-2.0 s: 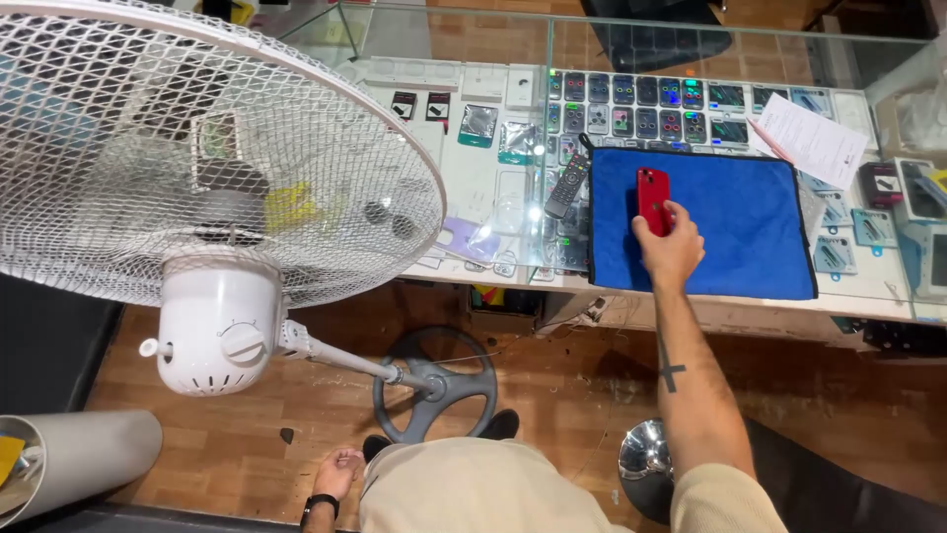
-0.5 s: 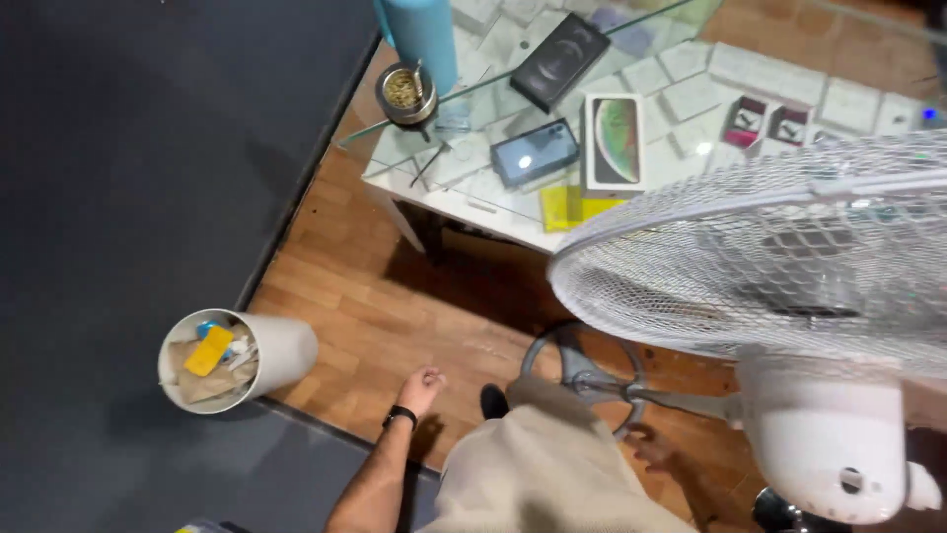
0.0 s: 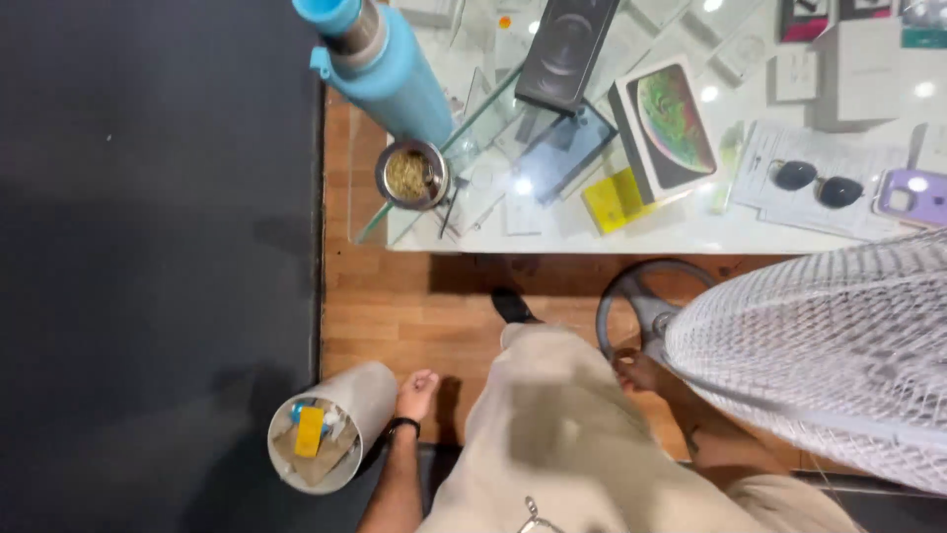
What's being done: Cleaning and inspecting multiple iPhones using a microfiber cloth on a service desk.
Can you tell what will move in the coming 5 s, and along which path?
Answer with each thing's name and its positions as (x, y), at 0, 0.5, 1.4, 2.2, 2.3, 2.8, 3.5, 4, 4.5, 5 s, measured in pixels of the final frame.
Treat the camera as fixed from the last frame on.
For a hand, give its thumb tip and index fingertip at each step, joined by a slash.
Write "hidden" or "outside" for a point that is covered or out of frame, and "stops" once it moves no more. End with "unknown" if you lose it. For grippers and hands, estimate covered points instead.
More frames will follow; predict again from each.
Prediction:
left hand: (435, 372)/(429, 371) (321, 321)/(324, 321) (215, 141)/(219, 145) outside outside outside outside outside outside outside
right hand: (613, 361)/(614, 357) (456, 285)/(471, 285) outside outside outside outside outside outside outside outside

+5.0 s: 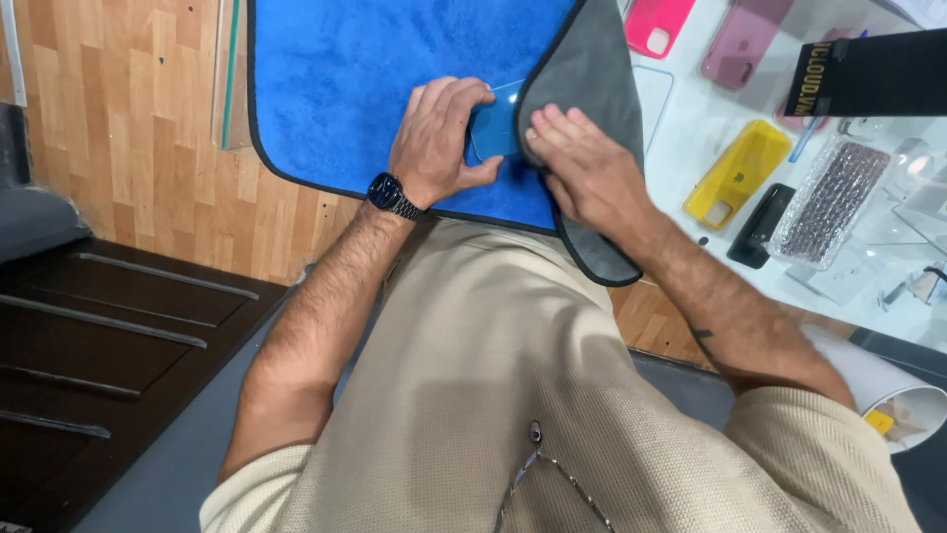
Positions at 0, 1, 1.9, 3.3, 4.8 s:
blue iPhone: (499, 121) (481, 133) (529, 113) (528, 95) (489, 144)
left hand: (494, 160)/(488, 100) (492, 158)/(488, 96) (496, 162)/(489, 100) (519, 122)/(488, 57) (513, 155)/(483, 84)
right hand: (548, 170)/(529, 133) (508, 142)/(493, 104) (589, 151)/(583, 110) (640, 105)/(633, 70) (490, 128)/(484, 100)

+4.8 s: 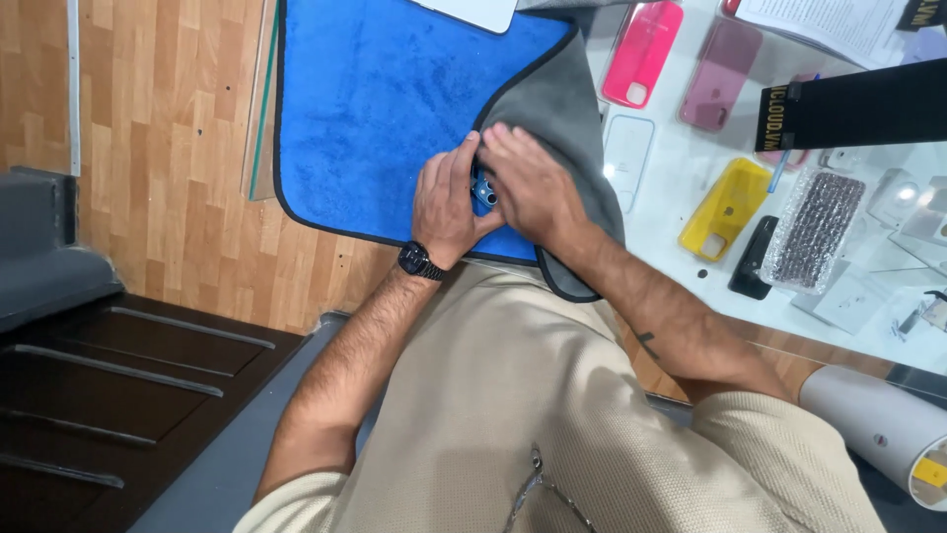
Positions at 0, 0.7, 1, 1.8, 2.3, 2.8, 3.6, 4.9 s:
blue iPhone: (485, 187) (510, 155) (496, 169) (495, 169) (532, 189) (539, 188) (496, 137) (486, 140)
blue and grey microfiber cloth: (441, 126) (446, 129) (440, 124) (441, 130) (458, 138) (455, 147) (444, 142) (425, 137)
left hand: (506, 194)/(474, 135) (503, 196)/(473, 144) (499, 202)/(476, 143) (502, 202)/(483, 149) (491, 208)/(486, 166) (511, 239)/(517, 189) (479, 192)/(441, 118) (470, 191)/(434, 114)
right hand: (483, 171)/(476, 148) (549, 134)/(541, 107) (517, 183)/(508, 164) (516, 204)/(506, 187) (658, 137)/(636, 120) (659, 139)/(637, 119) (559, 145)/(553, 109) (537, 140)/(527, 119)

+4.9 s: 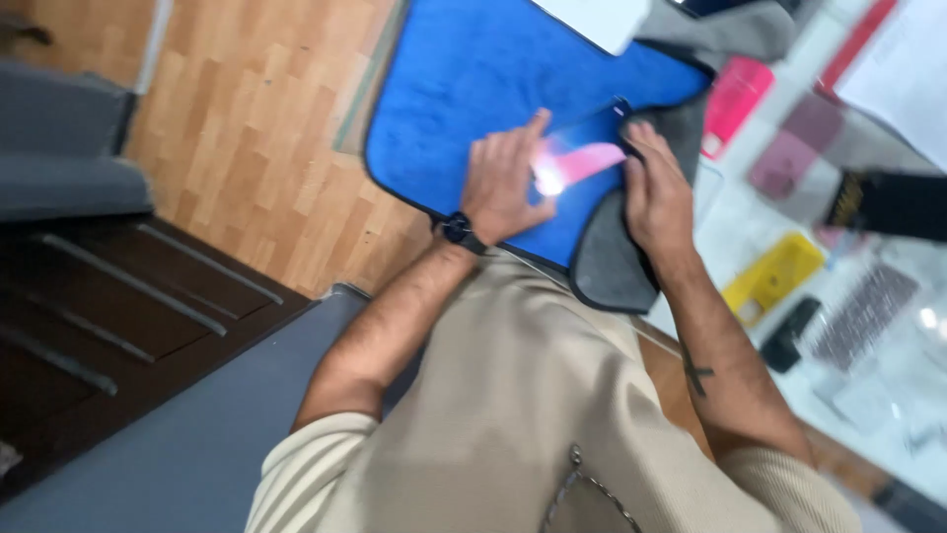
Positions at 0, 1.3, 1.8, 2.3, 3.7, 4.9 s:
blue iPhone: (580, 148) (570, 162) (573, 160) (573, 162) (579, 134) (537, 164)
left hand: (546, 193)/(544, 111) (555, 201)/(559, 126) (557, 202)/(560, 129) (557, 201)/(559, 129) (557, 192)/(542, 122) (552, 192)/(544, 129)
right hand: (630, 159)/(627, 138) (616, 174)/(616, 147) (622, 176)/(618, 143) (621, 175)/(617, 146) (570, 193)/(570, 164) (543, 187)/(541, 154)

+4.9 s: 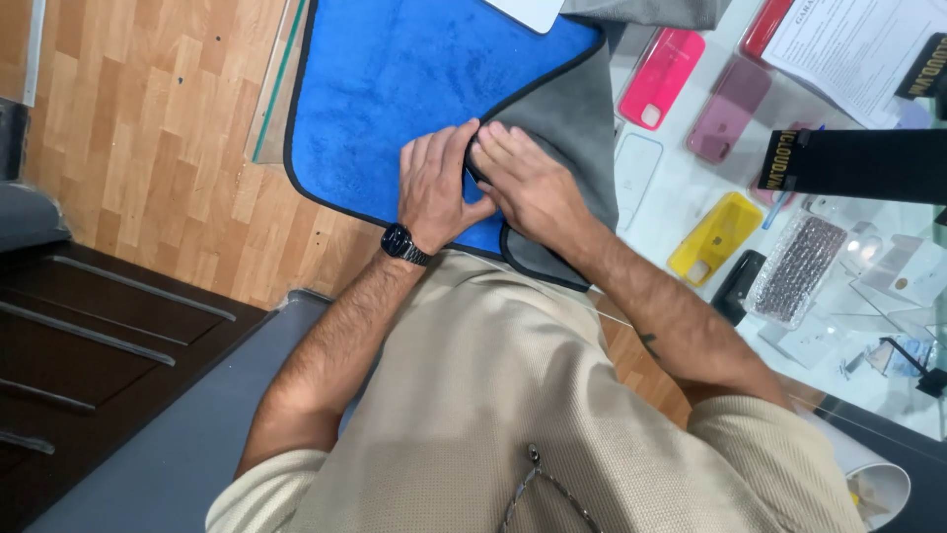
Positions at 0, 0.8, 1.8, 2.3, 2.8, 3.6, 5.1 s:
blue iPhone: (472, 160) (480, 159) (493, 156) (483, 162) (485, 168) (523, 145) (514, 146)
blue and grey microfiber cloth: (451, 116) (451, 116) (460, 123) (456, 123) (470, 128) (457, 126) (458, 127)
left hand: (492, 187)/(474, 123) (489, 191)/(476, 123) (479, 196)/(472, 130) (480, 199)/(473, 133) (422, 184)/(463, 126) (527, 201)/(516, 133) (511, 197)/(481, 125)
right hand: (482, 183)/(475, 149) (489, 184)/(487, 145) (520, 153)/(522, 115) (500, 157)/(499, 119) (625, 157)/(612, 126) (594, 142)/(579, 148) (549, 172)/(534, 138)

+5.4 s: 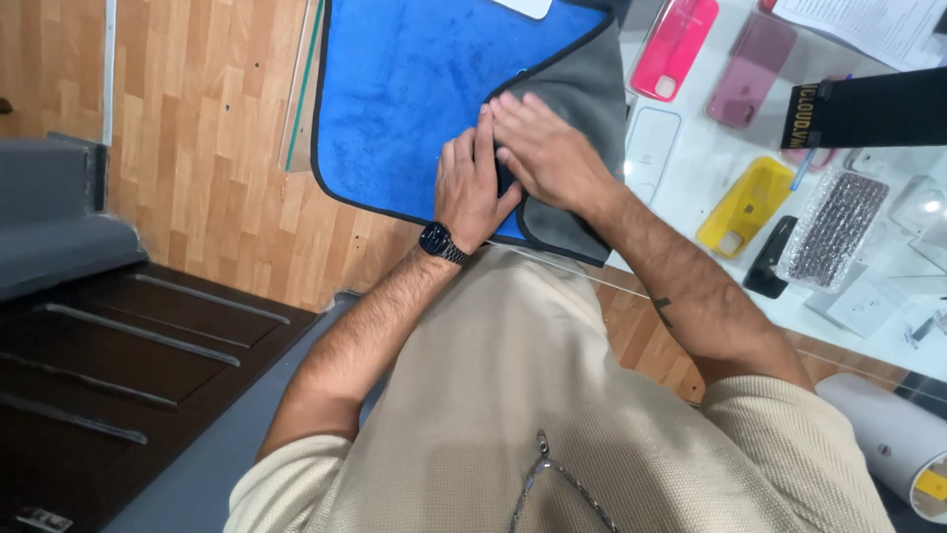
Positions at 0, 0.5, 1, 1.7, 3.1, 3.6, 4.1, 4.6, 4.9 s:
blue iPhone: (503, 166) (492, 136) (543, 207) (736, 362) (851, 340) (876, 322) (880, 274) (875, 258) (890, 270)
bubble wrap pouch: (833, 228) (833, 228) (833, 228) (833, 228) (852, 233) (841, 235) (842, 242) (844, 243) (863, 259)
left hand: (514, 176)/(485, 110) (483, 187)/(442, 94) (495, 239)/(527, 173) (724, 355)/(738, 319) (843, 303)/(835, 294) (843, 311)/(835, 302) (846, 312)/(838, 304) (834, 317)/(834, 311) (764, 301)/(774, 293)
right hand: (501, 152)/(486, 113) (573, 142)/(582, 105) (586, 249)/(624, 220) (775, 352)/(787, 351) (815, 361)/(878, 350) (839, 316)/(929, 314) (828, 318)/(907, 305) (833, 307)/(894, 292) (861, 316)/(894, 292)

